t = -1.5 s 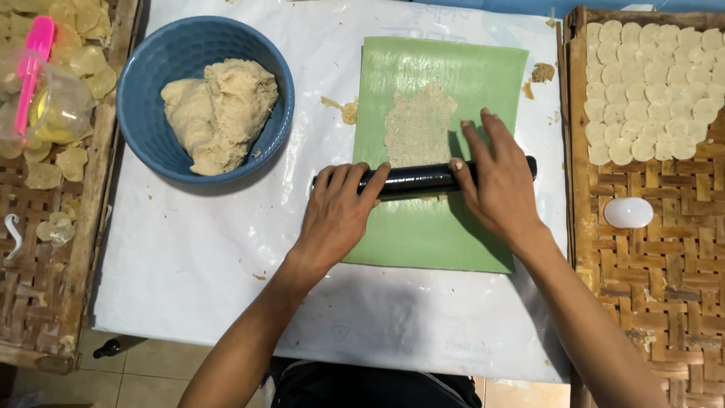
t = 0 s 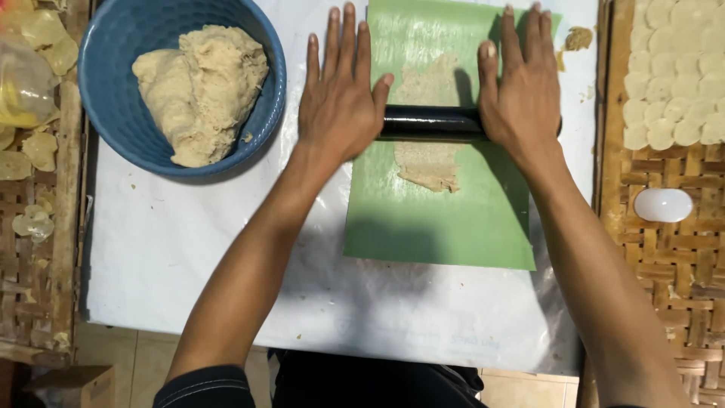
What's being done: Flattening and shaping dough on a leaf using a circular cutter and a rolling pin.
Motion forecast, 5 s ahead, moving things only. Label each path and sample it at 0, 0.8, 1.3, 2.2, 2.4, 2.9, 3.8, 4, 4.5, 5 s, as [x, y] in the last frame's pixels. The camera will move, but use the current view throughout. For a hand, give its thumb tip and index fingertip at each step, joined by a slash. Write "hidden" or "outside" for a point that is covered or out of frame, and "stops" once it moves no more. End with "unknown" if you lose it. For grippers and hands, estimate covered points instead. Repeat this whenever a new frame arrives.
black rolling pin: [433, 124] [431, 168] [432, 208] [423, 263] [421, 272] [432, 212] [432, 236] [436, 235] [434, 257] [437, 284]
left hand: [387, 73]/[359, 24] [404, 103]/[371, 58] [399, 195]/[375, 147] [384, 275]/[379, 242] [376, 276]/[382, 255] [402, 202]/[382, 163] [400, 262]/[380, 212] [412, 226]/[387, 173] [403, 270]/[381, 216] [390, 298]/[377, 291]
right hand: [487, 48]/[510, 8] [490, 99]/[515, 60] [468, 204]/[495, 153] [460, 284]/[487, 256] [466, 296]/[495, 277] [483, 205]/[488, 168] [490, 262]/[502, 219] [493, 224]/[510, 183] [468, 276]/[485, 227] [474, 331]/[487, 296]

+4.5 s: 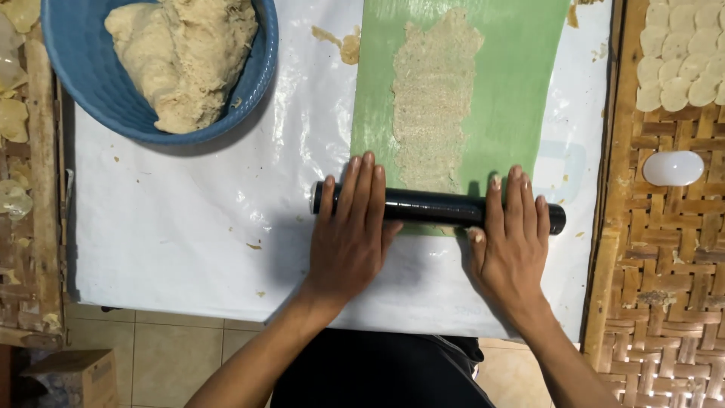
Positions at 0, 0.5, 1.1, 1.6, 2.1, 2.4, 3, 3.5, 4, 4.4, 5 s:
black rolling pin: [438, 209] [440, 237] [435, 272] [436, 273] [442, 274] [454, 278] [443, 153] [449, 162] [452, 156] [462, 110] [456, 182]
flattened dough sheet: [433, 110] [433, 110] [433, 110] [442, 118] [447, 107] [440, 114] stops
left hand: [405, 223]/[381, 164] [391, 253]/[378, 246] [384, 274]/[388, 246] [388, 273]/[391, 245] [389, 275]/[394, 246] [401, 273]/[403, 242] [413, 135]/[397, 81] [407, 163]/[388, 105] [419, 156]/[387, 89] [438, 42]/outside [431, 177]/[405, 103]
right hand: [473, 228]/[493, 176] [477, 283]/[491, 248] [468, 259]/[470, 236] [463, 244]/[464, 233] [471, 166]/[482, 145] [499, 161]/[493, 136] [488, 118]/[498, 67] [493, 147]/[511, 95] [505, 147]/[528, 91] [544, 27]/outside [528, 169]/[552, 116]

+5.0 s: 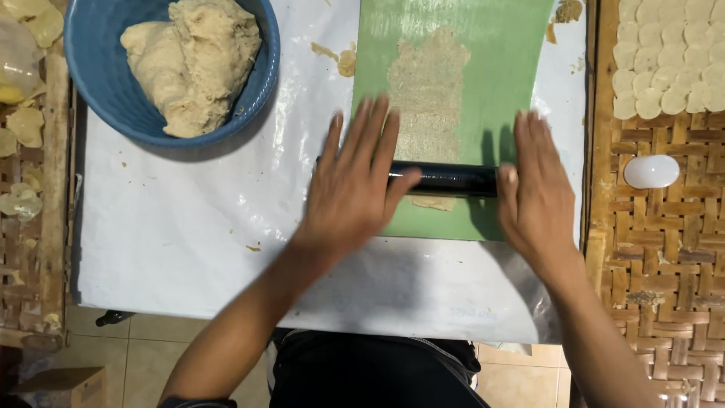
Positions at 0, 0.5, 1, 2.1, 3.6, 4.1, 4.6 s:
black rolling pin: [441, 179] [437, 205] [425, 249] [392, 257] [417, 257] [422, 263] [428, 262]
small piece of dough: hidden hidden hidden hidden [297, 71] [490, 176] [490, 190]
left hand: [416, 172]/[391, 110] [410, 210]/[388, 156] [376, 265]/[373, 246] [363, 268]/[353, 240] [376, 272]/[366, 242] [382, 279]/[370, 249] [385, 279]/[373, 248]
right hand: [506, 164]/[523, 117] [479, 213]/[501, 166] [472, 285]/[498, 259] [211, 98]/[169, 77] [299, 98]/[304, 73] [494, 195]/[503, 169] [503, 203]/[512, 173]

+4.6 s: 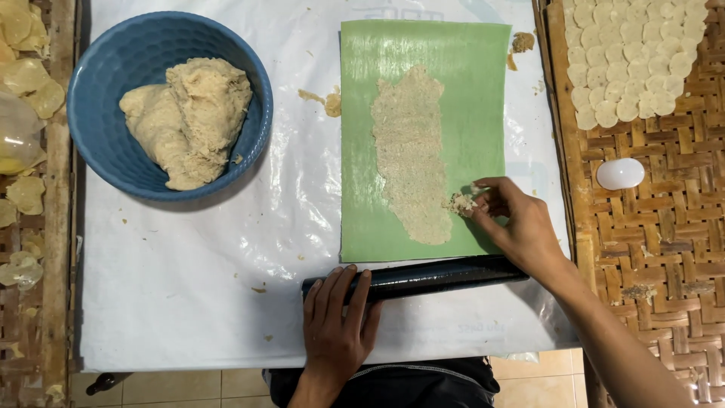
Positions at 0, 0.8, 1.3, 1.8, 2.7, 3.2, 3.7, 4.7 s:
small piece of dough: [462, 204] [461, 205] [460, 205] [462, 201] [460, 206] [457, 207] [456, 207] [447, 205]
right hand: [476, 214]/[479, 187] [478, 217]/[480, 203] [480, 220]/[489, 209] [489, 218]/[483, 194] [490, 212]/[488, 203] [482, 215]/[488, 210] [489, 216]/[486, 206] [496, 214]/[514, 197]

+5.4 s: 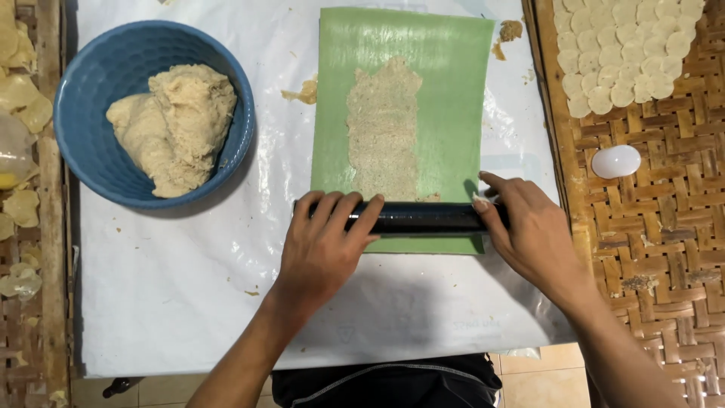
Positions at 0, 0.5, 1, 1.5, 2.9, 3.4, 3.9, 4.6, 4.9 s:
black rolling pin: [410, 218] [411, 197] [434, 173] [417, 178] [406, 225] [380, 161] [405, 192] [402, 219] [406, 234]
green leaf sheet: [399, 129] [399, 129] [399, 129] [407, 145] [405, 154] [403, 155] [403, 155] [403, 155] [399, 175]
flattened dough sheet: [383, 143] [383, 143] [383, 143] [392, 146] [389, 164] [385, 169] [385, 169] [385, 169] [385, 185]
small piece of dough: [434, 202] [434, 202] [434, 202] [443, 209] [432, 210] [430, 234] [430, 234] [430, 234] [417, 258]
left hand: [383, 229]/[382, 194] [389, 205]/[370, 156] [390, 140]/[367, 94] [392, 198]/[395, 158] [388, 236]/[386, 207] [345, 205]/[323, 175] [375, 213]/[370, 180] [369, 238]/[386, 216] [370, 249]/[378, 209]
right hand: [477, 199]/[480, 175] [461, 165]/[472, 130] [494, 98]/[509, 70] [484, 132]/[483, 112] [461, 235]/[475, 189] [446, 188]/[440, 170] [456, 222]/[446, 213] [441, 242]/[460, 187] [426, 315]/[431, 268]

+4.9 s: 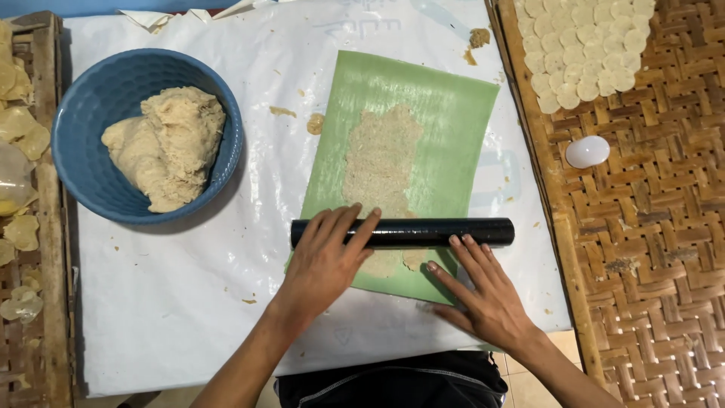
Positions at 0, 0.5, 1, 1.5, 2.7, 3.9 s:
black rolling pin: [403, 232] [399, 183] [401, 178] [404, 180] [414, 198] [414, 247]
green leaf sheet: [392, 176] [372, 137] [378, 132] stops
flattened dough sheet: [379, 186] [362, 146] stops
small piece of dough: [413, 252] [414, 206] [414, 197] stops
left hand: [370, 249]/[375, 209] [382, 203]/[372, 161] [382, 195]/[375, 165] [381, 156]/[353, 121] [379, 214]/[377, 182] [369, 285]/[375, 245]
right hand: [430, 311]/[430, 264] [434, 241]/[427, 209] [462, 135]/[460, 115] [440, 137]/[458, 100] [464, 159]/[467, 143] [460, 292]/[466, 250]

